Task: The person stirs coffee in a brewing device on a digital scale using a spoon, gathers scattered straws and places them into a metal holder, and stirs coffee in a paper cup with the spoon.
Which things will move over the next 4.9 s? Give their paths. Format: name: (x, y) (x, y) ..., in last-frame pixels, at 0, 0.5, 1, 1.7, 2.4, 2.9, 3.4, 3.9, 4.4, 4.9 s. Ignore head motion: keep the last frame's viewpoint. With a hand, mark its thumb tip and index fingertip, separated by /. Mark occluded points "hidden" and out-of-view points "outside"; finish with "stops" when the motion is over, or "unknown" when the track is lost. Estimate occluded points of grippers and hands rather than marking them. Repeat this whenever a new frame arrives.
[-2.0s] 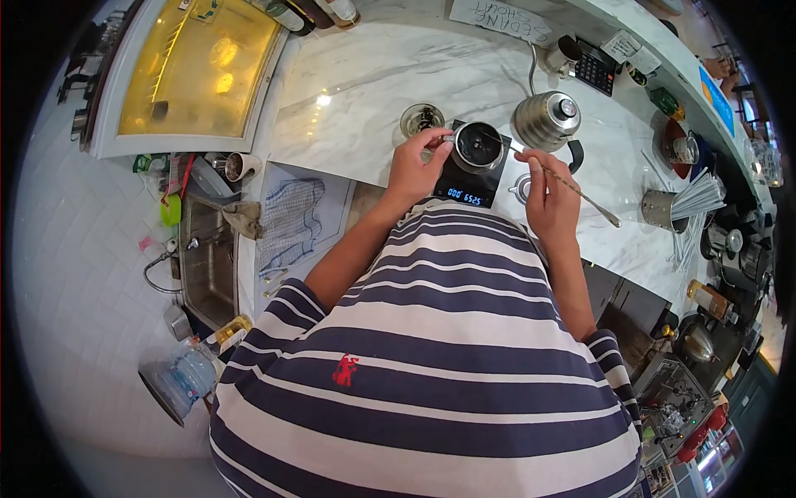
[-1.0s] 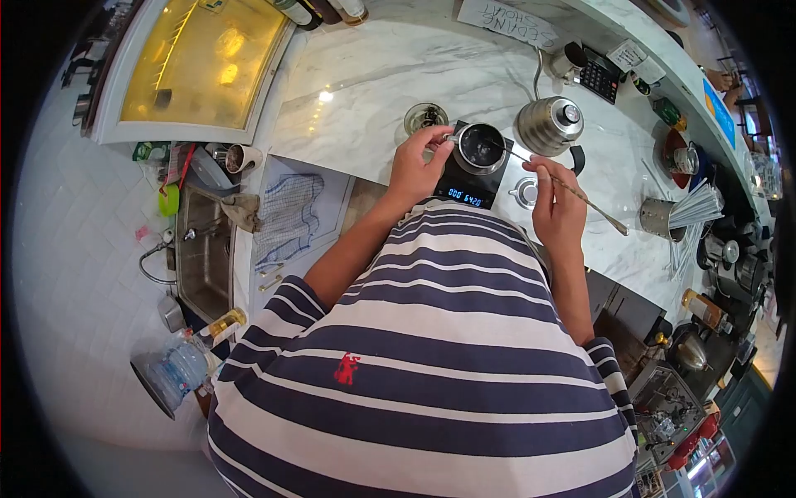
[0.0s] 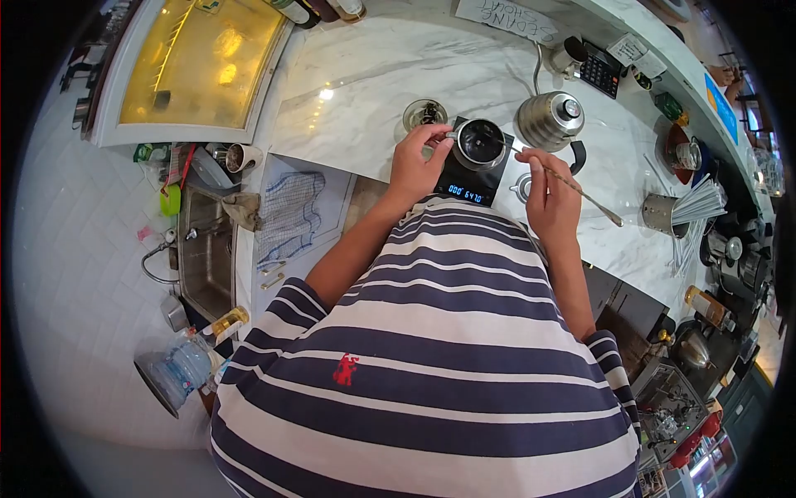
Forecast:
long metal bar spoon: (551, 172) (555, 168) (555, 174) (578, 182) (550, 178) (331, 160) (197, 160) (184, 154) stops
left hand: (449, 142)/(449, 130) (448, 141)/(447, 129) (446, 141)/(446, 129) (443, 145)/(440, 130) (406, 173)/(401, 155) (291, 189)/(288, 177) (233, 205)/(230, 197) (218, 209)/(217, 203) stops
right hand: (530, 161)/(525, 157) (537, 159)/(531, 153) (536, 164)/(530, 159) (576, 174)/(561, 168) (580, 180)/(562, 170) (382, 144)/(375, 142) (218, 146)/(227, 144) (200, 151)/(211, 148) (204, 151)/(216, 151) (234, 162)/(241, 155)

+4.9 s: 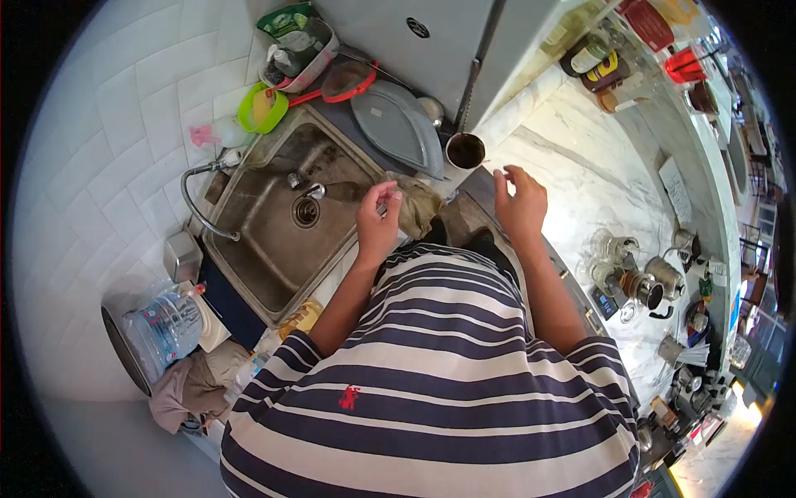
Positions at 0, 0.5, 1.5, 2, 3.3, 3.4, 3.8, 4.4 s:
round metal filter lid: (627, 312) (627, 312) (622, 316) (615, 322) (650, 290) (650, 289) (652, 292) (654, 295)
left hand: (397, 194)/(394, 186) (479, 225)/(481, 212) (616, 322)/(620, 312) (618, 332)/(622, 321) (612, 315)/(615, 304) (610, 312)/(613, 301) (614, 303)/(617, 292) (623, 350)/(628, 342)
right hand: (497, 173)/(505, 170) (553, 262)/(554, 261) (616, 321)/(623, 314) (609, 338)/(603, 339) (647, 308)/(637, 307) (646, 307)/(636, 307) (648, 306)/(637, 305) (624, 361)/(618, 357)

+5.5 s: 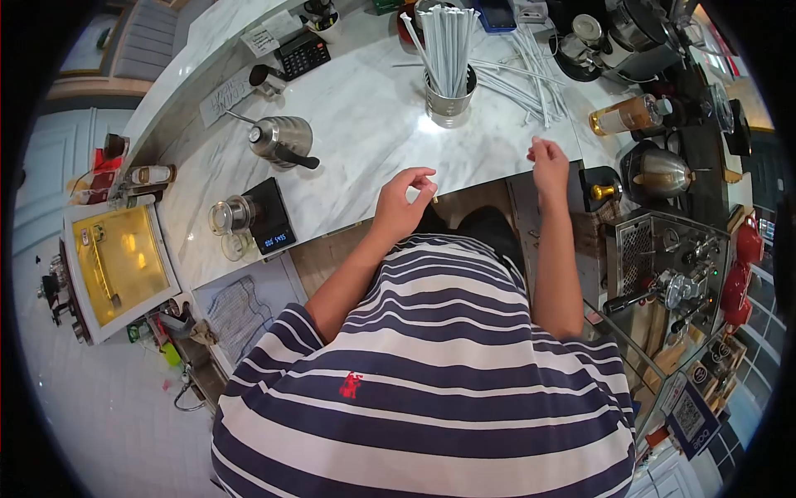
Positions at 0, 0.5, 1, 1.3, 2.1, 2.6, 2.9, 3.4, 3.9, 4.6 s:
white paper-wrapped straw: hidden hidden (538, 76) (546, 80) (523, 39) (496, 31) (471, 65) (463, 52) (460, 57) (461, 62)
white paper-wrapped straw: hidden hidden hidden (502, 102) (433, 62) (400, 38) (419, 52) (416, 51) (421, 57) (419, 58)
left hand: (433, 187)/(432, 173) (482, 142)/(473, 127) (518, 116)/(514, 100) (508, 110)/(513, 105) (490, 106)/(487, 98) (420, 49)/(409, 45) (427, 65)/(413, 52) (426, 57)/(410, 48) (429, 66)/(419, 59) (454, 132)/(442, 122)
right hand: (533, 138)/(528, 143) (532, 91)/(540, 80) (563, 107)/(561, 100) (567, 106)/(562, 102) (566, 61)/(551, 37) (479, 49)/(477, 43) (469, 61)/(469, 52) (456, 54)/(470, 43) (452, 50)/(456, 39) (505, 103)/(504, 93)

